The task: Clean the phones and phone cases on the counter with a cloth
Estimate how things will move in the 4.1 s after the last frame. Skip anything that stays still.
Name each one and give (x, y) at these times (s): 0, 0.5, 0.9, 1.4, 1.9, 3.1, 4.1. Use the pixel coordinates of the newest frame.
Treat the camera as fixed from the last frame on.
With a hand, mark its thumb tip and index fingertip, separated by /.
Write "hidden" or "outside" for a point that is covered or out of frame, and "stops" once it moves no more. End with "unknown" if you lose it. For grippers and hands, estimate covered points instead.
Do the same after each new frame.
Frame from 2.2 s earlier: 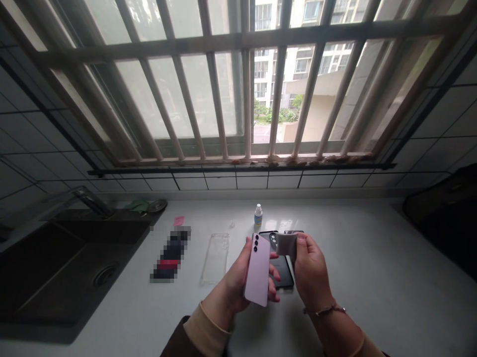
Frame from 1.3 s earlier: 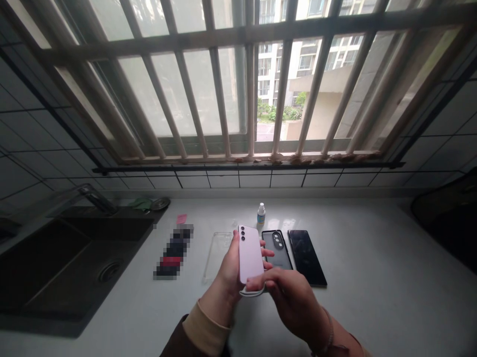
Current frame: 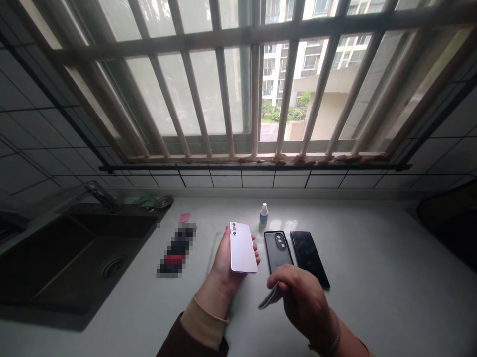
lilac smartphone: (242, 247) (219, 240) (222, 244) (224, 243) (224, 242) (221, 254) (221, 254)
gray cleaning cloth: (271, 296) (273, 274) (272, 272) (270, 271) (270, 272) (278, 275) (277, 258)
left hand: (232, 227)/(255, 237) (229, 232)/(214, 240) (229, 242)/(211, 245) (232, 241)/(213, 242) (233, 237)/(213, 238) (265, 255)/(266, 262) (262, 239)/(277, 239)
right hand: (281, 284)/(270, 287) (283, 265)/(276, 267) (282, 262)/(274, 264) (280, 262)/(274, 263) (278, 261)/(272, 263) (291, 265)/(283, 270) (292, 239)/(282, 245)

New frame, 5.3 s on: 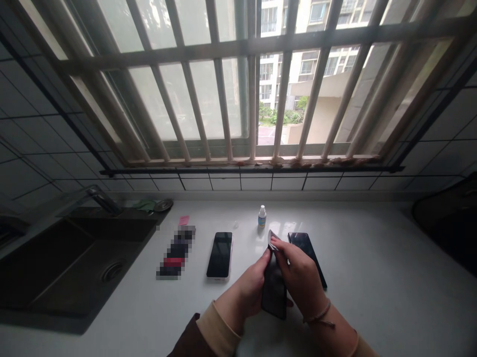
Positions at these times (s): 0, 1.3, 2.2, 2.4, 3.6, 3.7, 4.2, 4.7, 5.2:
gray cleaning cloth: (274, 242) (293, 243) (259, 276) (258, 278) (278, 239) (278, 238) (288, 242) (265, 256) (270, 260)
black-rimmed translucent phone case: (274, 284) (267, 271) (254, 253) (255, 254) (270, 288) (268, 285) (262, 271) (254, 255) (244, 238)
left hand: (268, 250)/(290, 263) (258, 241)/(282, 253) (243, 235)/(262, 237) (244, 234)/(263, 238) (271, 256)/(279, 266) (270, 255)/(278, 267) (263, 250)/(271, 256) (244, 237)/(261, 240) (228, 232)/(249, 224)
right hand: (278, 251)/(270, 242) (301, 237)/(293, 238) (265, 277)/(270, 289) (265, 274)/(269, 287) (288, 237)/(279, 243) (289, 237)/(281, 246) (294, 238)/(285, 236) (275, 264)/(263, 259) (278, 256)/(268, 255)

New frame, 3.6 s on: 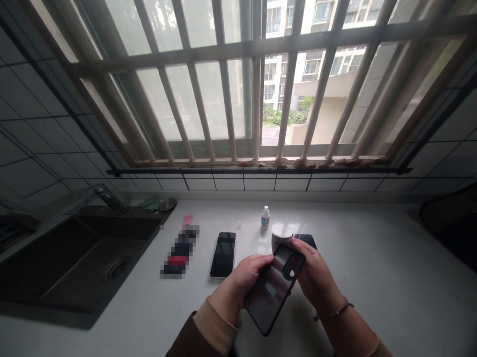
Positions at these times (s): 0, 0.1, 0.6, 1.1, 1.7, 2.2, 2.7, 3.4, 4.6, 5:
gray cleaning cloth: (282, 240) (282, 239) (292, 243) (269, 256) (274, 261) (303, 238) (279, 241) (255, 282) (267, 263) (279, 272)
black-rimmed translucent phone case: (274, 289) (272, 285) (265, 271) (258, 255) (248, 238) (277, 262) (275, 282) (268, 268) hidden (242, 245)
left hand: (275, 256)/(282, 266) (274, 256)/(281, 267) (266, 250)/(274, 257) (248, 237)/(265, 240) (232, 231)/(253, 224) (270, 247)/(281, 242) (271, 249)/(290, 261) (262, 242)/(274, 259) unknown
right hand: (292, 238)/(283, 244) (293, 237)/(285, 247) (298, 239)/(289, 237) (279, 265)/(267, 260) (282, 257)/(271, 256) (310, 234)/(300, 235) (287, 250)/(279, 240) (263, 289)/(255, 292) (275, 248)/(267, 256) (290, 249)/(282, 262)

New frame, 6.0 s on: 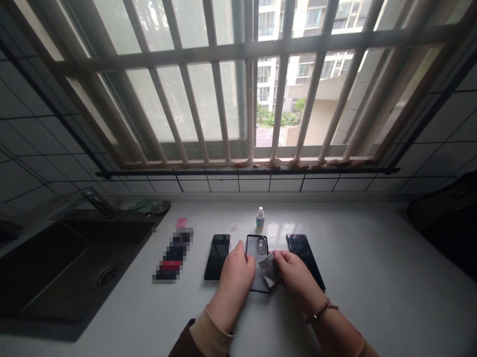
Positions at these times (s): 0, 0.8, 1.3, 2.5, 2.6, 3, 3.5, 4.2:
gray cleaning cloth: (269, 269) (267, 267) (302, 247) (297, 249) (291, 253) (273, 265) (291, 241) (253, 259)
black-rimmed translucent phone case: (258, 263) (257, 263) (251, 256) stops
black smartphone: (306, 257) (306, 257) (301, 263) (295, 248) (289, 251) (267, 266) (267, 268) (260, 269)
left hand: (246, 255)/(247, 246) (243, 259)/(246, 257) (302, 303)/(301, 280) (286, 272)/(283, 244) (272, 259)/(270, 237) (253, 243)/(274, 244) (249, 241)/(271, 242) (250, 241)/(272, 248)
right hand: (270, 251)/(268, 262) (271, 251)/(267, 263) (312, 237)/(304, 242) (305, 235)/(298, 242) (297, 237)/(291, 245) (276, 244)/(269, 253) (299, 233)/(293, 235) (263, 274)/(251, 272)

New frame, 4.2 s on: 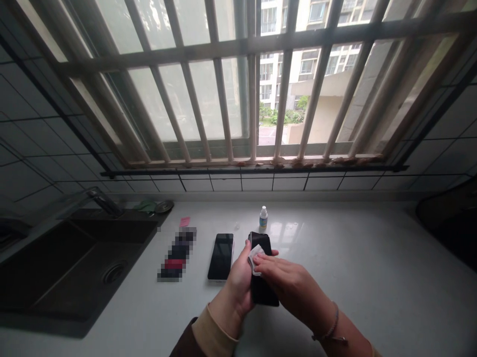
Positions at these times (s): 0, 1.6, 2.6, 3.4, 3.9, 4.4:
gray cleaning cloth: (256, 259) (285, 255) (283, 302) (285, 241) (265, 275) (306, 239)
black smartphone: (264, 270) (265, 266) (256, 258) (263, 276) (245, 254) (258, 267)
left hand: (253, 240)/(275, 248) (256, 240)/(279, 252) (245, 237)/(266, 243) (260, 246)/(279, 259) (237, 236)/(251, 234) (245, 236)/(276, 248)
right hand: (266, 274)/(254, 272) (296, 245)/(285, 248) (284, 280)/(277, 292) (290, 241)/(282, 238) (276, 275)/(265, 276) (318, 234)/(307, 232)

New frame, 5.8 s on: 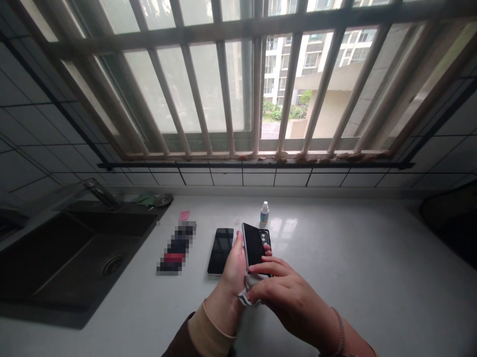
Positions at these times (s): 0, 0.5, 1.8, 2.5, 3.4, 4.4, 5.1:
gray cleaning cloth: (250, 292) (275, 255) (296, 248) (287, 235) (291, 239) stops
black smartphone: (254, 253) (236, 243) (264, 257) (262, 257) (263, 252) (263, 257) (261, 256)
left hand: (244, 230)/(268, 239) (217, 235)/(236, 225) (251, 233)/(276, 244) (249, 234)/(271, 242) (249, 232)/(265, 233) (250, 251)/(254, 256) (253, 249)/(255, 254)
right hand: (261, 293)/(249, 302) (284, 243)/(274, 250) (298, 235)/(293, 241) (293, 230)/(290, 226) (278, 243)/(275, 260) (272, 250)/(271, 260) (272, 251)/(269, 247)

